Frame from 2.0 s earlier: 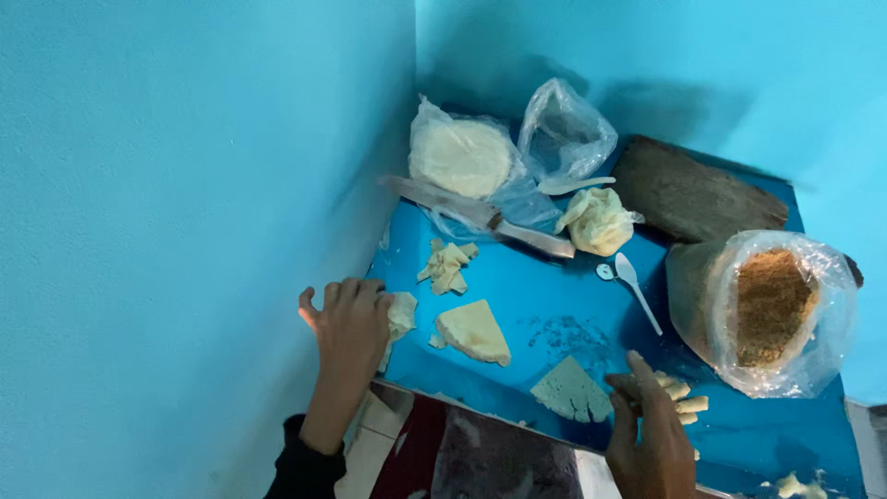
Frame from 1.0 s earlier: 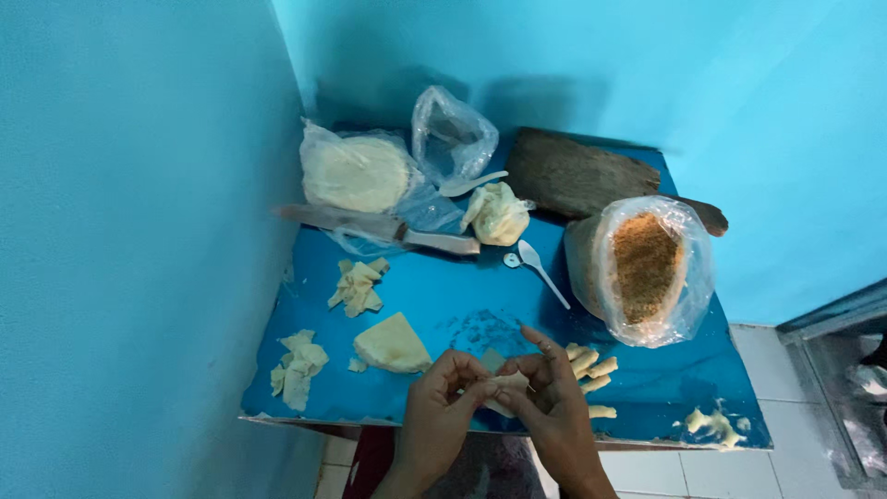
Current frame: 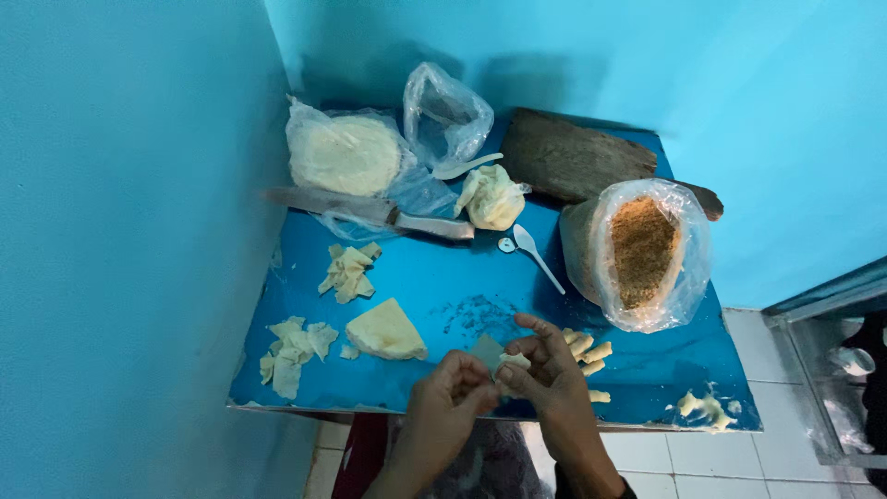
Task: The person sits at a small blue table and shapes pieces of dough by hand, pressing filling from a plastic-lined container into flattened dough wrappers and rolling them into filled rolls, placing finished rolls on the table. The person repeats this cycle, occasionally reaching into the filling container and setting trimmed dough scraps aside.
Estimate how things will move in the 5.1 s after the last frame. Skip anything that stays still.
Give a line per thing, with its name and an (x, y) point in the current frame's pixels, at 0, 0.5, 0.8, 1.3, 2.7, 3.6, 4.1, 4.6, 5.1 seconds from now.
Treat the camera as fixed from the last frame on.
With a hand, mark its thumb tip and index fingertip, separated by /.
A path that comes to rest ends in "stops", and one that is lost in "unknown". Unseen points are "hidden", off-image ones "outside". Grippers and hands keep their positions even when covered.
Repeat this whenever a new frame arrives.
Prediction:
left hand: (494, 388)/(485, 380) (478, 366)/(478, 366) (482, 370)/(481, 356) (486, 403)/(484, 384) (489, 378)/(479, 378) (479, 384)/(472, 367) (468, 383)/(467, 371) (456, 394)/(460, 382) (500, 420)/(502, 381)
right hand: (504, 368)/(517, 321) (518, 364)/(528, 323) (520, 374)/(528, 333) (526, 394)/(534, 349) (528, 394)/(531, 348) (527, 391)/(530, 344) (699, 412)/(670, 364) (736, 479)/(694, 441) (562, 361)/(507, 329)

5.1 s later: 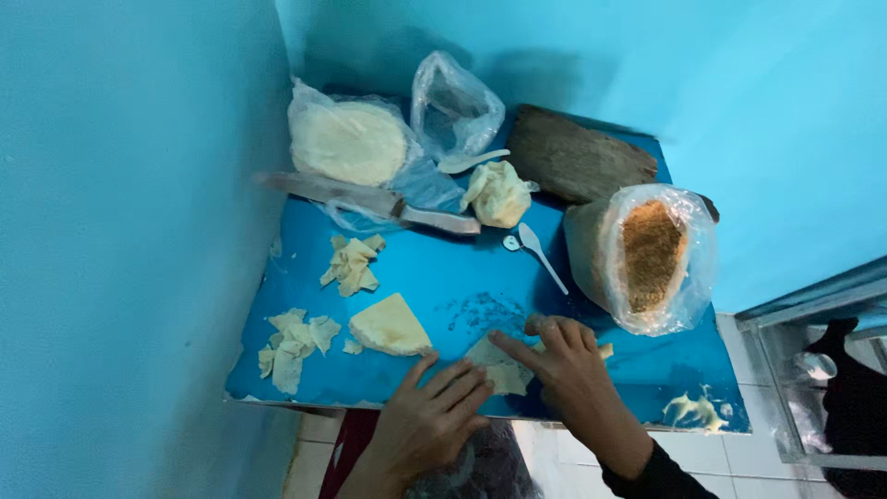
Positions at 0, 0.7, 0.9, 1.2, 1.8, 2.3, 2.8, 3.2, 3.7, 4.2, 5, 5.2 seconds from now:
left hand: (487, 424)/(489, 385) (487, 426)/(487, 388) (484, 430)/(485, 391) (479, 423)/(477, 387) (483, 395)/(464, 366) (480, 393)/(460, 364) (481, 390)/(459, 369) (484, 405)/(478, 380) (470, 403)/(481, 382) (470, 385)/(476, 368) (471, 382)/(476, 374) (473, 376)/(478, 369)
right hand: (548, 365)/(495, 334) (546, 354)/(529, 334) (652, 285)/(637, 259) (631, 272)/(645, 233) (568, 317)/(577, 296) (506, 381)/(496, 344) (534, 383)/(525, 338) (532, 386)/(520, 330) (515, 383)/(509, 345) (512, 392)/(499, 357) (504, 402)/(494, 350) (501, 382)/(493, 349)

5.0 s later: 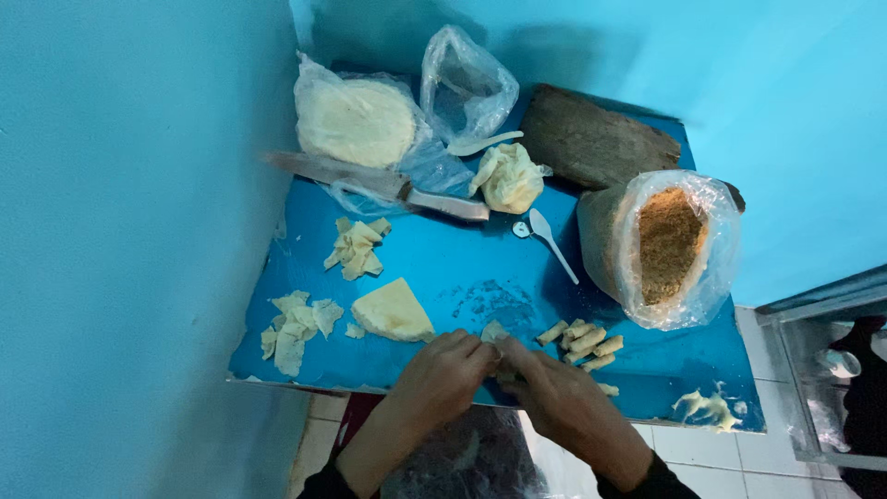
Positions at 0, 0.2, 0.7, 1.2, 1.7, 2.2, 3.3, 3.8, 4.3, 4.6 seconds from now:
left hand: (481, 369)/(485, 361) (482, 363)/(488, 355) (485, 355)/(485, 355) (489, 381)/(487, 366) (484, 358)/(485, 360) (488, 365)/(485, 360) (487, 353)/(484, 353) (475, 362)/(478, 348) (479, 402)/(480, 365) (490, 357)/(469, 301)
right hand: (514, 390)/(505, 338) (511, 370)/(504, 337) (512, 363)/(508, 311) (507, 358)/(510, 290) (521, 363)/(526, 307) (508, 371)/(510, 312) (507, 351)/(510, 282) (509, 358)/(506, 300) (529, 385)/(517, 333) (534, 367)/(520, 304)

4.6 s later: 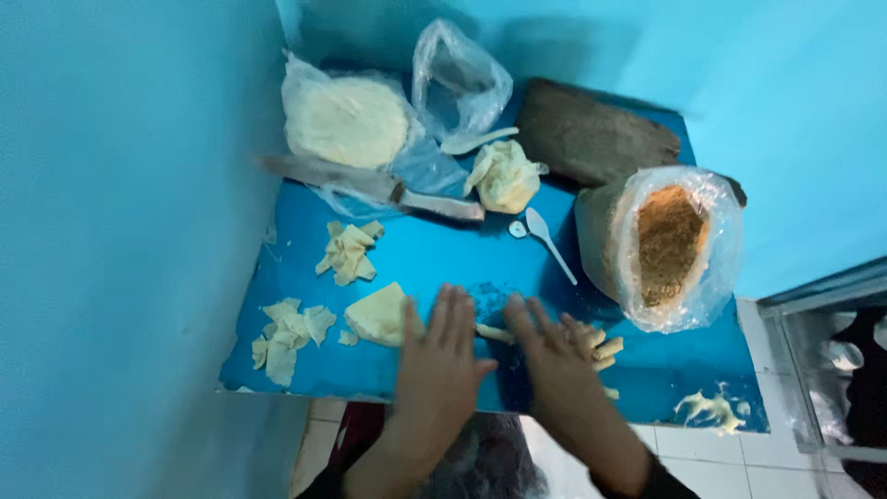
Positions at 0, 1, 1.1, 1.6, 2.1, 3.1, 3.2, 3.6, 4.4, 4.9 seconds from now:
thin triangular dough wrapper: hidden hidden hidden (372, 317) (384, 309) (381, 304) (381, 305) (424, 276) (494, 367) (489, 372)
left hand: (488, 358)/(466, 302) (463, 433)/(463, 387) (464, 431)/(465, 386) (501, 429)/(512, 409) (369, 348)/(363, 328) (366, 346)/(360, 322) (370, 346)/(362, 321) (379, 333)/(376, 311) (477, 407)/(480, 390) (471, 407)/(475, 389)
right hand: (533, 367)/(518, 304) (636, 367)/(648, 347) (574, 369)/(570, 351) (385, 329)/(382, 272) (399, 311)/(402, 257) (396, 313)/(397, 260) (399, 302)/(405, 252) (446, 267)/(459, 236) (532, 375)/(486, 338) (513, 370)/(489, 334)

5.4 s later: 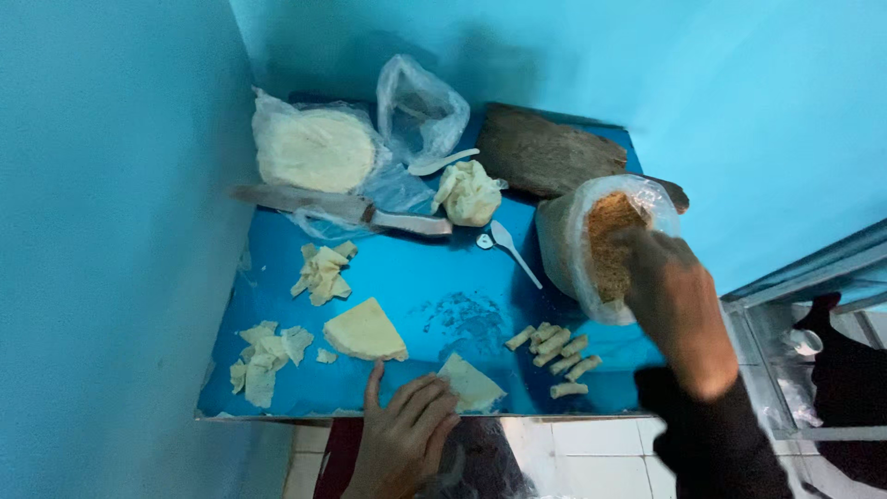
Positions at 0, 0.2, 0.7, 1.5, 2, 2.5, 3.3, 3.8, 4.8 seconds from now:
thin triangular dough wrapper: (470, 384) (470, 384) (470, 384) (470, 384) (472, 382) (474, 380) (469, 380) (466, 376) (461, 366)
left hand: (450, 416)/(451, 402) (440, 404)/(436, 395) (441, 400)/(430, 400) (438, 398)/(431, 400) (445, 411)/(449, 393) (444, 414)/(461, 396) (456, 404)/(459, 397) (447, 393)/(456, 386) (448, 373)/(449, 373)
right hand: (635, 269)/(622, 245) (610, 249)/(615, 209) (633, 238)/(647, 214) (497, 394)/(486, 357) (514, 390)/(495, 345) (509, 387)/(498, 340) (492, 393)/(492, 353) (482, 411)/(475, 348) (478, 373)/(461, 319)

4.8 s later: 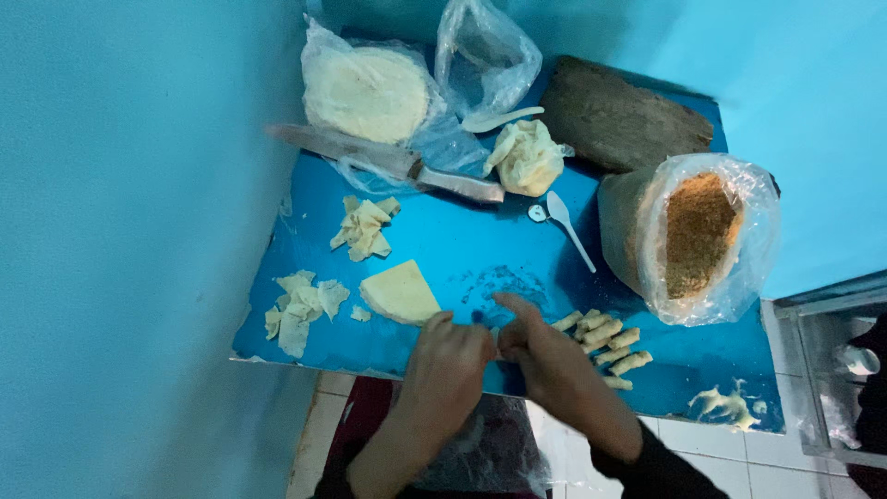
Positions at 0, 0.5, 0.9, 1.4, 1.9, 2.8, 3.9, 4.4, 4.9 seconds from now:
thin triangular dough wrapper: (496, 345) (496, 342) (495, 325) (505, 321) hidden hidden hidden hidden hidden
bunch of filled dough rolls: (607, 344) (607, 344) (607, 344) (607, 344) (583, 314) (473, 319) (468, 451) (474, 488) (448, 497)
left hand: (481, 351)/(483, 351) (487, 394)/(481, 361) (467, 341)/(446, 294) (498, 327)/(496, 312) (572, 321)/(568, 290) (437, 298)/(469, 273) (435, 405)/(465, 383) (400, 389)/(405, 375) (405, 395)/(412, 368)
right hand: (513, 355)/(503, 297) (514, 382)/(507, 335) (518, 348)/(517, 295) (615, 387)/(633, 324) (585, 328)/(609, 291) (551, 338)/(561, 285) (500, 408)/(463, 400) (506, 446)/(474, 434) (478, 451)/(449, 450)

